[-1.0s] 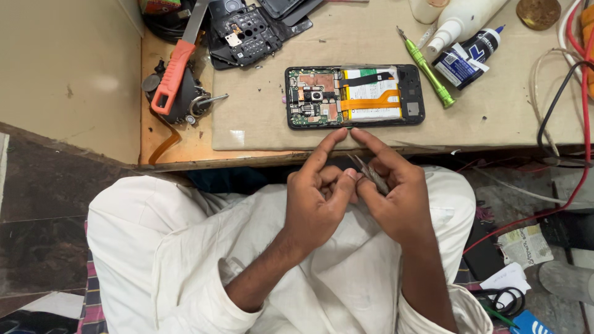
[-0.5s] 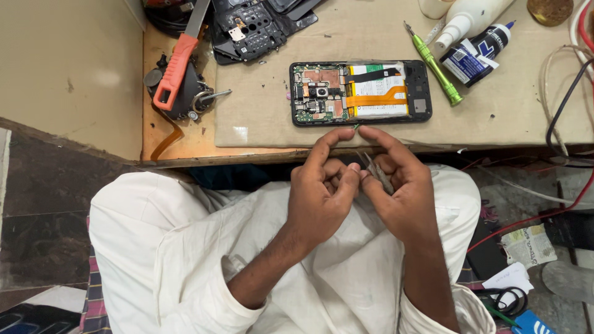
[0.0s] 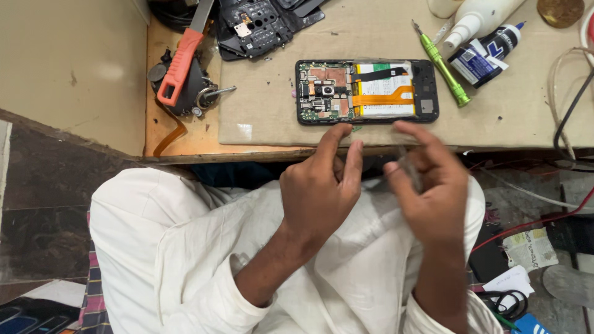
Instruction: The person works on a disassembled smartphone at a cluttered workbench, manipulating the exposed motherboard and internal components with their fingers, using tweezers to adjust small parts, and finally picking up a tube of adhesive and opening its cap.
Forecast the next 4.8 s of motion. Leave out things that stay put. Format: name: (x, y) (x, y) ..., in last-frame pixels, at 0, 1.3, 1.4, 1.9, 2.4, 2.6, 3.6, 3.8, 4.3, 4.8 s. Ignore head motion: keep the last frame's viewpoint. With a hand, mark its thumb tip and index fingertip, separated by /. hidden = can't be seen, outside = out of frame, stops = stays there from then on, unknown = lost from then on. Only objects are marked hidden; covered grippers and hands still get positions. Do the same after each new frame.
black and blue adhesive tube: (485, 54) (513, 58) (518, 76) (414, 169) (432, 187) (430, 180) (440, 200) (432, 209) (448, 194) (428, 172)
metal tweezers: (409, 170) (526, 88) (537, 80) stops
left hand: (358, 145)/(348, 127) (359, 152)/(352, 131) (379, 165)/(372, 146) (401, 187)/(414, 162) (410, 206)/(421, 177) (407, 199)/(418, 174) (420, 215)/(434, 214) (416, 224)/(425, 214) (423, 207)/(429, 221) (422, 200)/(422, 217)
right hand: (389, 166)/(399, 125) (498, 82)/(525, 60) (500, 106)/(533, 83) (390, 216)/(408, 195) (415, 213)/(422, 204) (422, 212)/(455, 175) (438, 245)/(462, 206) (429, 250)/(422, 222) (436, 237)/(476, 197) (457, 214)/(448, 183)

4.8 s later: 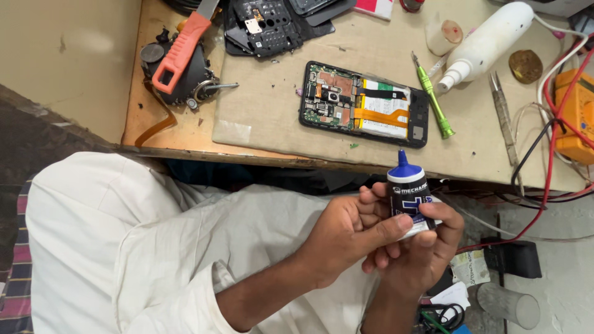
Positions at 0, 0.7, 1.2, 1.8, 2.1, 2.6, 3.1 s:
black and blue adhesive tube: (411, 197) (405, 205) (419, 165) (419, 169) (418, 169) (412, 173) (413, 161)
left hand: (402, 222)/(398, 238) (398, 226)/(399, 218) (357, 154)/(348, 138) (358, 157)/(353, 147) stops
right hand: (431, 238)/(424, 208) (422, 239)/(440, 209) (429, 181)/(441, 162) (425, 181)/(438, 165) (422, 179)/(437, 162) (412, 186)/(436, 166) (418, 168)/(438, 146)

